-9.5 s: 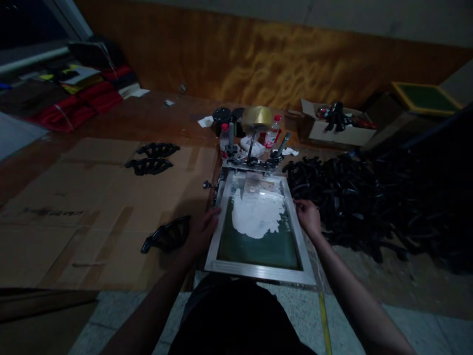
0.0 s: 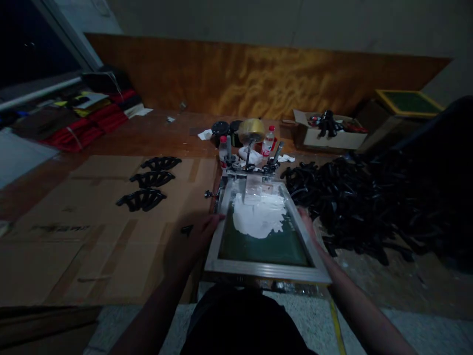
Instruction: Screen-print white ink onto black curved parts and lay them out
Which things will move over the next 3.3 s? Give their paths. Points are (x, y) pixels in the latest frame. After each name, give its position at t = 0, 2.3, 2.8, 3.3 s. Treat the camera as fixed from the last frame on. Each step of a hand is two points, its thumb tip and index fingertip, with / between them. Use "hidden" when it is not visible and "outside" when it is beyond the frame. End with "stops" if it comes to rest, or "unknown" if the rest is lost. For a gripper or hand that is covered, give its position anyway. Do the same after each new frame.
aluminium screen-printing frame: (262, 227) (256, 195) (277, 188) (259, 230)
black curved part: hidden (311, 220) (246, 226) hidden
left hand: (218, 215)/(222, 214) (182, 241)/(179, 239) (201, 188)/(208, 194) (220, 227)/(222, 219)

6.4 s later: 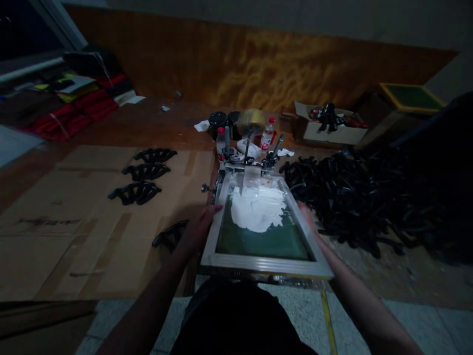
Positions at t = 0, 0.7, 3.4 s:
small ink squeegee: (252, 178) (249, 227) (249, 185)
left hand: (214, 207)/(221, 206) (223, 225)/(221, 217) unknown
right hand: (293, 198)/(290, 199) (256, 230)/(251, 230) (293, 197)/(290, 197)

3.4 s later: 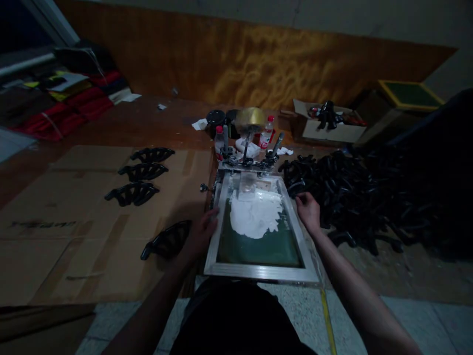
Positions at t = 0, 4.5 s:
small ink squeegee: (248, 184) (253, 233)
right hand: (292, 196)/(289, 196) (257, 230)/(250, 231)

